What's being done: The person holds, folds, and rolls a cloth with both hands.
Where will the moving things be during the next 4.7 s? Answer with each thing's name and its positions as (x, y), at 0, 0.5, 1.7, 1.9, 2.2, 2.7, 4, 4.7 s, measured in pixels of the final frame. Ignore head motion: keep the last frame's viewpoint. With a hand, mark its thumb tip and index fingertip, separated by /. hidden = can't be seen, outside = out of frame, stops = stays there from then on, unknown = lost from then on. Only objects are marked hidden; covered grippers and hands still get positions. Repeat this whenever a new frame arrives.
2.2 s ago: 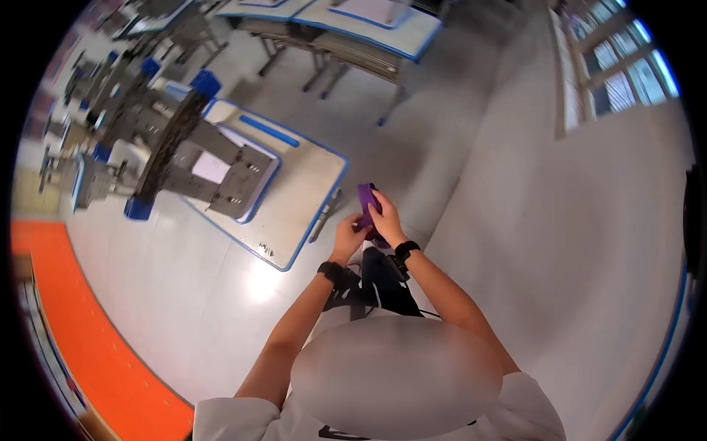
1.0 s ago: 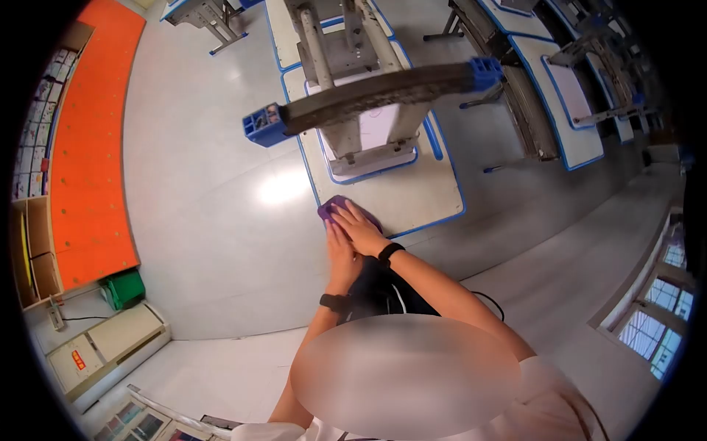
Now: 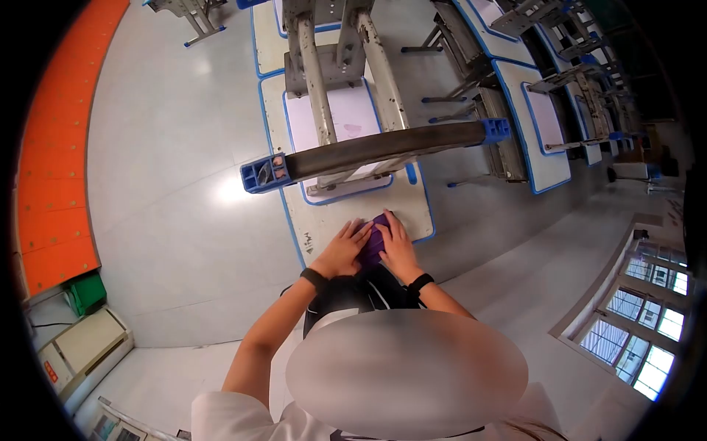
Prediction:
purple cloth: (373, 237) (399, 214) (551, 194) (547, 178) (540, 151) (532, 137) (564, 179) (569, 178)
left hand: (360, 263)/(372, 229) (402, 233)/(401, 199) (546, 195)/(556, 190) (543, 180)/(554, 175) (536, 155)/(546, 145) (527, 140)/(537, 132) (563, 187)/(568, 173) (565, 184)/(569, 173)
right hand: (383, 251)/(378, 223) (412, 223)/(407, 198) (551, 203)/(556, 196) (549, 189)/(554, 181) (542, 160)/(544, 151) (536, 146)/(536, 139) (565, 183)/(564, 177) (573, 183)/(572, 176)

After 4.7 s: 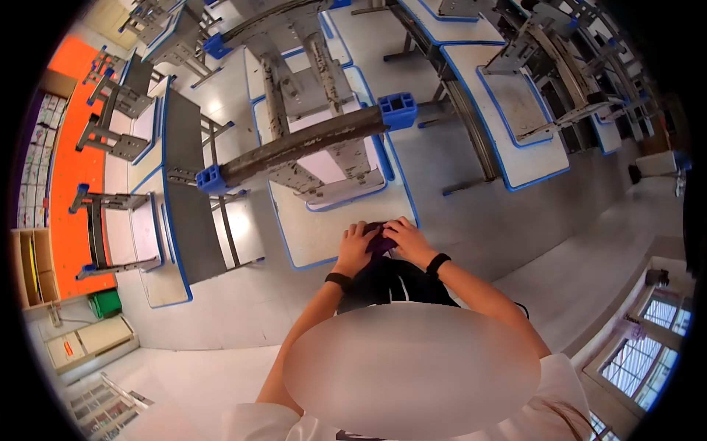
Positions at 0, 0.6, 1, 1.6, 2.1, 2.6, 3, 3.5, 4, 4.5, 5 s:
purple cloth: (378, 239) (394, 206) (394, 217) (505, 188) (520, 185) (524, 183) (539, 182) (561, 169) (563, 144) (568, 156) (543, 157)
left hand: (368, 251)/(378, 229) (388, 218)/(389, 192) (382, 225)/(393, 203) (494, 192)/(506, 174) (505, 190)/(518, 175) (516, 185)/(519, 180) (528, 185)/(530, 180) (553, 172)/(553, 164) (555, 152)/(552, 137) (566, 168)/(568, 150) (533, 165)/(542, 150)
right hand: (397, 246)/(385, 235) (407, 196)/(394, 189) (408, 216)/(401, 207) (517, 185)/(513, 177) (530, 191)/(529, 183) (533, 191)/(529, 179) (546, 186)/(542, 175) (569, 172)/(566, 164) (569, 135)/(568, 131) (575, 161)/(572, 153) (554, 162)/(551, 152)

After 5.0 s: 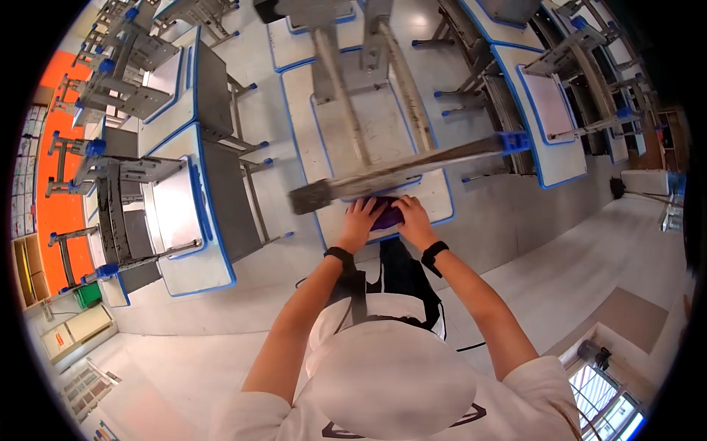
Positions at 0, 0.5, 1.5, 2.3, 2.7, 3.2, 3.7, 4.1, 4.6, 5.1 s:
purple cloth: (383, 214) (311, 195) (325, 213) (435, 209) (462, 210) (527, 208) (552, 163) (563, 166) (583, 162) (585, 127)
left hand: (367, 223)/(384, 203) (309, 200)/(321, 193) (318, 225)/(335, 217) (428, 213)/(443, 205) (455, 206)/(467, 203) (522, 201)/(532, 205) (543, 162)/(555, 163) (559, 167)/(568, 169) (581, 164)/(585, 163) (579, 134)/(580, 121)
right hand: (402, 221)/(396, 208) (323, 220)/(320, 201) (332, 242)/(332, 227) (439, 229)/(447, 217) (465, 225)/(472, 215) (524, 224)/(533, 218) (552, 180)/(559, 172) (560, 185)/(567, 176) (585, 176)/(590, 169) (590, 134)/(591, 125)

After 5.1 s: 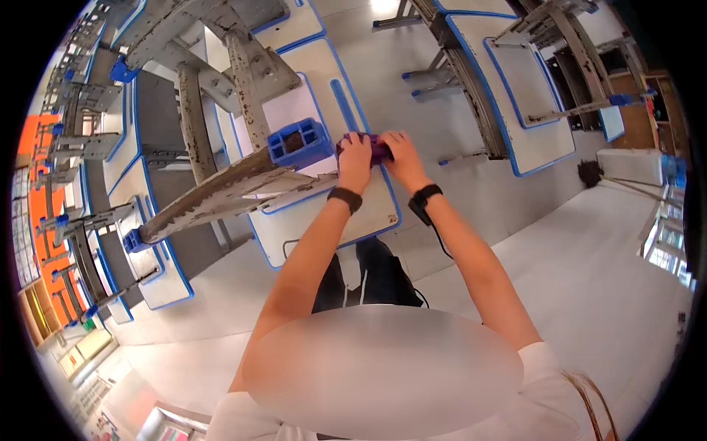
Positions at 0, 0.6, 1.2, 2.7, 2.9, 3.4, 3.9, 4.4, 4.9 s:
purple cloth: (370, 150) (370, 180) (358, 235) (230, 181) (243, 211) (296, 234) (388, 219) (456, 221) (536, 154)
left hand: (361, 165)/(363, 139) (367, 195)/(368, 168) (349, 249)/(360, 225) (233, 189)/(239, 181) (243, 223)/(251, 214) (291, 243)/(305, 235) (382, 224)/(400, 214) (449, 220)/(466, 219) (524, 154)/(542, 155)
right hand: (387, 158)/(381, 142) (390, 187)/(379, 171) (377, 248)/(366, 232) (241, 204)/(237, 192) (254, 239)/(249, 223) (306, 262)/(303, 242) (397, 244)/(402, 225) (458, 239)/(467, 228) (535, 176)/(544, 167)

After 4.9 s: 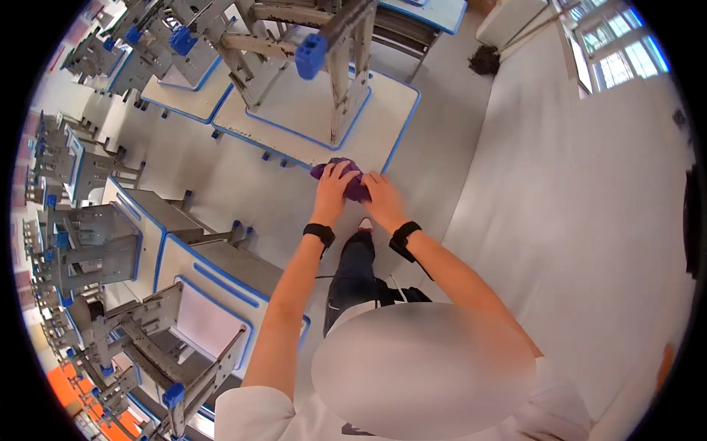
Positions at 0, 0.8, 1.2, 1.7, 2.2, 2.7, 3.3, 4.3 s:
purple cloth: (348, 180) (378, 130) (397, 90) (359, 52) (341, 61) (388, 79) (400, 126) (304, 150)
left hand: (340, 190)/(356, 173) (374, 137)/(381, 122) (397, 100)/(397, 84) (366, 62)/(348, 55) (353, 71)/(339, 68) (398, 95)/(385, 86) (402, 144)/(396, 124) (309, 157)/(309, 140)
right hand: (366, 199)/(364, 185) (395, 144)/(390, 127) (416, 95)/(408, 82) (363, 45)/(356, 41) (345, 55)/(335, 56) (397, 71)/(384, 71) (417, 116)/(403, 113) (321, 165)/(310, 160)

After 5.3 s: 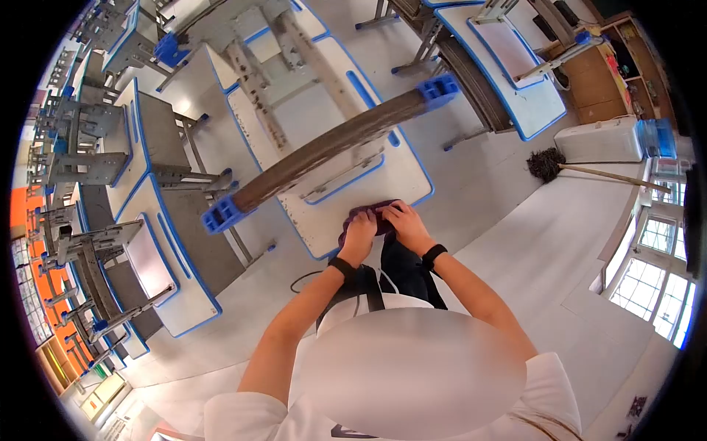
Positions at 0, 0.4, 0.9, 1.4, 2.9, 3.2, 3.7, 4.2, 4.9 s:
purple cloth: (373, 219) (421, 191) (486, 180) (536, 127) (556, 93) (566, 86) (554, 99) (526, 108) (509, 86)
left hand: (363, 230)/(368, 212) (411, 207)/(414, 185) (477, 180)/(487, 170) (525, 123)/(538, 123) (551, 93)/(553, 85) (549, 96)/(551, 84) (549, 107)/(554, 95) (520, 115)/(527, 105) (504, 91)/(512, 83)
right hand: (397, 227)/(383, 215) (440, 195)/(431, 183) (499, 187)/(496, 178) (544, 145)/(547, 135) (654, 91)/(648, 80) (580, 80)/(578, 70) (566, 107)/(561, 97) (539, 122)/(532, 108) (523, 101)/(519, 90)

